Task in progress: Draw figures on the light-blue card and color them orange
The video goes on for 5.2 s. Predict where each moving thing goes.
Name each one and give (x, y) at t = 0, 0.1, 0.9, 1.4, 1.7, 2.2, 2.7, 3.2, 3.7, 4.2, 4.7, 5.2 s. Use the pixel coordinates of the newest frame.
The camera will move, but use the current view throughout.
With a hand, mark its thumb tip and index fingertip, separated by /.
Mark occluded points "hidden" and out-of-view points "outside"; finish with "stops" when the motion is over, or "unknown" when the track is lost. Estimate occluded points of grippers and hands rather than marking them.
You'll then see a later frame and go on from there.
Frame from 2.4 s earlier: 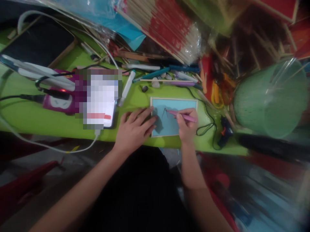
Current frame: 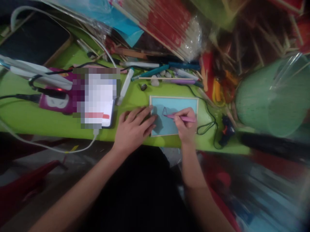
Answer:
pink pen: (180, 118) (180, 118) (182, 117) (181, 117) (181, 117) (187, 111) (181, 111) (179, 113) (181, 112) (181, 113) (183, 113) (180, 113)
right hand: (175, 115)/(177, 117) (175, 115)/(177, 117) (177, 114)/(178, 116) (176, 114)/(177, 117) (177, 114)/(178, 116) (182, 111)/(183, 106) (174, 108)/(176, 110) (172, 110)/(174, 111) (175, 108)/(176, 111) (174, 109)/(177, 112) (176, 109)/(177, 111) (172, 110)/(175, 111)

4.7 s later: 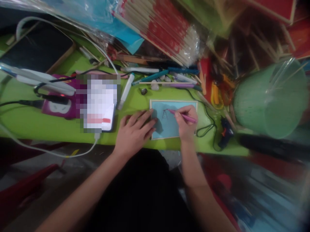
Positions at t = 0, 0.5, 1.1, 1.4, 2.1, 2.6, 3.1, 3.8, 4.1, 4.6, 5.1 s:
pink pen: (183, 116) (180, 116) (178, 117) (177, 117) (175, 119) (176, 121) (177, 122) (182, 116) (181, 116) (182, 117) (185, 120)
right hand: (176, 112)/(177, 114) (172, 113)/(175, 115) (170, 113)/(174, 115) (169, 114)/(172, 115) (167, 117)/(170, 118) (168, 119)/(171, 121) (171, 120)/(173, 123) (176, 112)/(178, 115) (175, 113)/(177, 115) (176, 113)/(179, 115) (178, 115)/(180, 120)

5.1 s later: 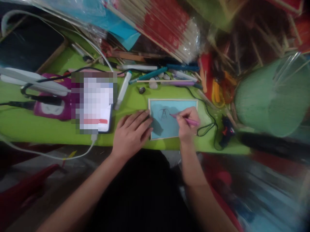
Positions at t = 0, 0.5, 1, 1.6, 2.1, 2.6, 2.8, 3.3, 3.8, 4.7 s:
pink pen: (185, 119) (184, 122) (187, 117) (181, 114) (179, 115) (177, 115) (177, 115) (176, 114) (177, 113) (181, 114)
right hand: (178, 115)/(180, 119) (176, 118)/(179, 123) (182, 113)/(183, 113) (175, 111)/(176, 110) (172, 113)/(175, 113) (170, 113)/(173, 113) (170, 113)/(173, 113) (169, 111)/(172, 112) (171, 110)/(174, 112) (175, 111)/(178, 114)

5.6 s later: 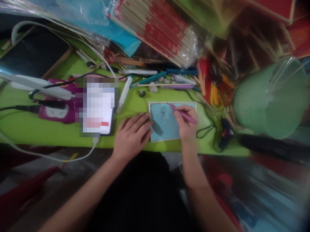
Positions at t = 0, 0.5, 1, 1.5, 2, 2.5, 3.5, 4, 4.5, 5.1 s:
pink pen: (182, 113) (178, 116) (176, 117) (175, 117) (173, 116) (175, 116) (180, 116) stops
right hand: (175, 112)/(177, 109) (172, 113)/(175, 114) (170, 114)/(173, 115) (169, 115)/(172, 115) (169, 114)/(171, 114) (170, 113)/(172, 114) (175, 113)/(177, 114) stops

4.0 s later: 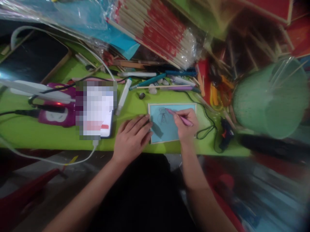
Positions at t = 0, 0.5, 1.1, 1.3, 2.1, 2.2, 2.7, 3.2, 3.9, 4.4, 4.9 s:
pink pen: (180, 117) (181, 118) (181, 118) (179, 118) (176, 118) (176, 118) (172, 116) (177, 117) (178, 117) (177, 116) (180, 116)
right hand: (175, 114)/(177, 115) (176, 114)/(179, 117) (176, 115)/(178, 117) (174, 115)/(176, 116) (172, 116)/(173, 116) (171, 115)/(173, 115) (167, 116)/(169, 114) (173, 115)/(175, 115) (173, 114)/(175, 116) (172, 113)/(174, 114) (175, 112)/(178, 115)

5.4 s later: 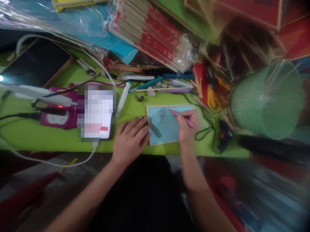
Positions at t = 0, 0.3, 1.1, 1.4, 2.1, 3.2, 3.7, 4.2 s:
pink pen: (182, 118) (182, 117) (173, 122) (173, 123) (171, 123) (172, 124) (172, 125) (170, 125)
right hand: (178, 114)/(181, 116) (179, 113)/(180, 115) (167, 121)/(170, 122) (167, 120)/(171, 122) (164, 121)/(168, 121) (167, 122)/(170, 123) (166, 122)/(169, 124) (164, 123)/(167, 125)

